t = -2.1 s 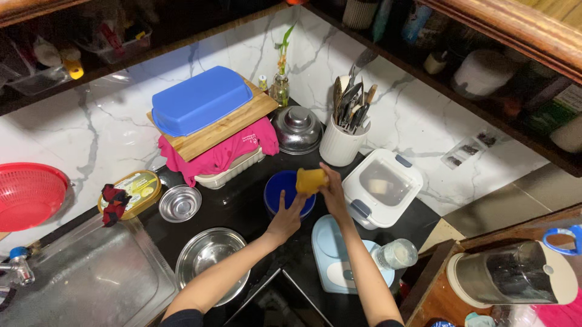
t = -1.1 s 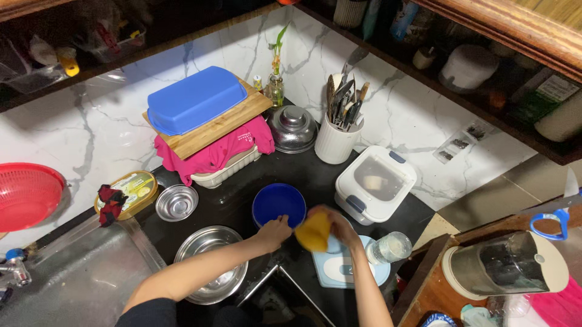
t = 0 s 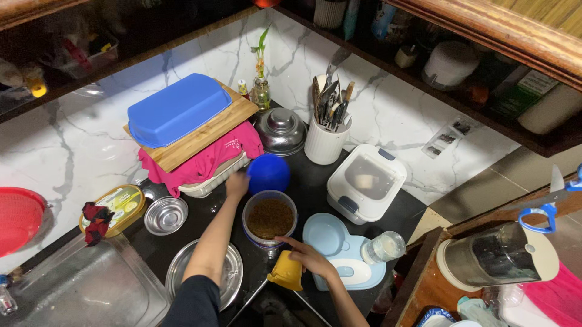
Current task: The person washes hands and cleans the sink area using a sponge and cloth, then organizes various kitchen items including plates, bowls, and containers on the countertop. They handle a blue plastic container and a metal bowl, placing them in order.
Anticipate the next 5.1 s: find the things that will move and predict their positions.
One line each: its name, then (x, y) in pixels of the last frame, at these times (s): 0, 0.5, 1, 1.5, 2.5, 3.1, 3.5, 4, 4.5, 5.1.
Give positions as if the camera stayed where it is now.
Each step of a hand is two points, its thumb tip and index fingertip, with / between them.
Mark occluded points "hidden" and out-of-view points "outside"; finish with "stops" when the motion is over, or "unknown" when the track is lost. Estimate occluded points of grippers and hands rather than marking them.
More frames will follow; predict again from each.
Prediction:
yellow plastic scoop: (286, 271) (266, 212) (259, 211) (270, 214) (288, 203) (292, 201) (290, 207) (274, 197) (258, 198) (217, 258)
round blue lid: (268, 174) (233, 175) (235, 192) (257, 183) (289, 171) (296, 169) (291, 169) (251, 167) (220, 176) (155, 227)
clear plastic tub of pet food: (270, 221) (270, 221) (263, 229) (266, 230) (277, 226) (280, 222) (272, 220) (256, 217) (245, 215) (245, 215)
left hand: (252, 174)/(246, 175) (225, 194)/(228, 196) (235, 218)/(238, 219) (245, 209)/(251, 209) (271, 192)/(276, 194) (276, 189)/(281, 189) (268, 185)/(273, 188) (235, 189)/(241, 191) (209, 202)/(217, 204) (134, 260)/(145, 254)
right hand: (292, 257)/(279, 239) (277, 209)/(272, 196) (269, 218)/(262, 196) (272, 229)/(269, 205) (282, 211)/(286, 198) (287, 207)/(289, 198) (291, 198)/(288, 197) (284, 198)/(274, 188) (271, 199)/(261, 190) (221, 268)/(216, 247)

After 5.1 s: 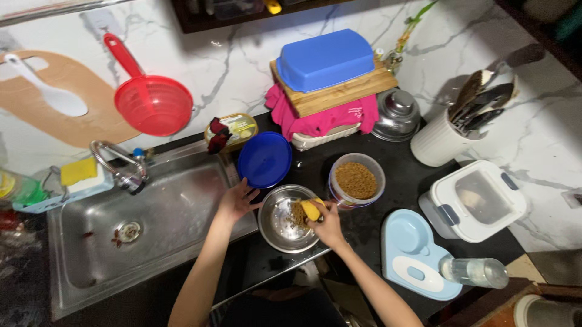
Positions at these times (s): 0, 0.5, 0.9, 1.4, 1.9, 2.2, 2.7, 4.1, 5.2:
yellow plastic scoop: (311, 210) (295, 206) (338, 179) (347, 181) (357, 172) (346, 179) (355, 172) (346, 181) (345, 185)
round blue lid: (265, 160) (255, 167) (260, 165) (291, 171) (283, 169) (283, 169) (277, 168) (274, 163) (353, 166)
left hand: (243, 181)/(249, 178) (232, 191)/(238, 187) (243, 191)/(250, 190) (273, 195)/(278, 193) (266, 192)/(273, 193) (266, 193)/(273, 192) (262, 193)/(267, 191) (260, 189)/(266, 187) (324, 174)/(330, 166)
right hand: (311, 220)/(313, 200) (301, 224)/(292, 208) (342, 190)/(354, 174) (346, 190)/(353, 175) (362, 180)/(368, 168) (346, 191)/(353, 174) (366, 178)/(369, 170) (351, 193)/(362, 165) (388, 162)/(378, 164)

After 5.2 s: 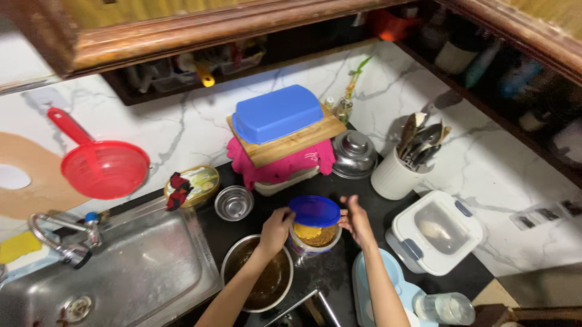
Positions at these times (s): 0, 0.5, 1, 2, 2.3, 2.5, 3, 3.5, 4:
round blue lid: (315, 211) (315, 224) (314, 226) (388, 263) (397, 258) (456, 228) (494, 213) hidden hidden
clear plastic tub of pet food: (314, 236) (314, 236) (319, 240) (411, 280) (415, 275) (446, 240) (473, 223) hidden hidden
large steel bowl: (257, 272) (257, 272) (257, 272) (257, 272) (257, 272) (257, 272) (264, 274) (182, 301) outside
left hand: (286, 222)/(291, 214) (291, 229)/(291, 224) (291, 229)/(289, 234) (414, 218)/(394, 226) (416, 205)/(401, 216) (371, 177)/(368, 192) (235, 269)/(222, 263) (159, 325)/outside outside
right hand: (347, 203)/(340, 205) (338, 230)/(344, 225) (339, 231)/(338, 237) (426, 272)/(428, 278) (443, 269)/(441, 273) (484, 255)/(480, 259) (455, 217)/(447, 221) (174, 254)/(170, 244) (79, 257)/(82, 228)

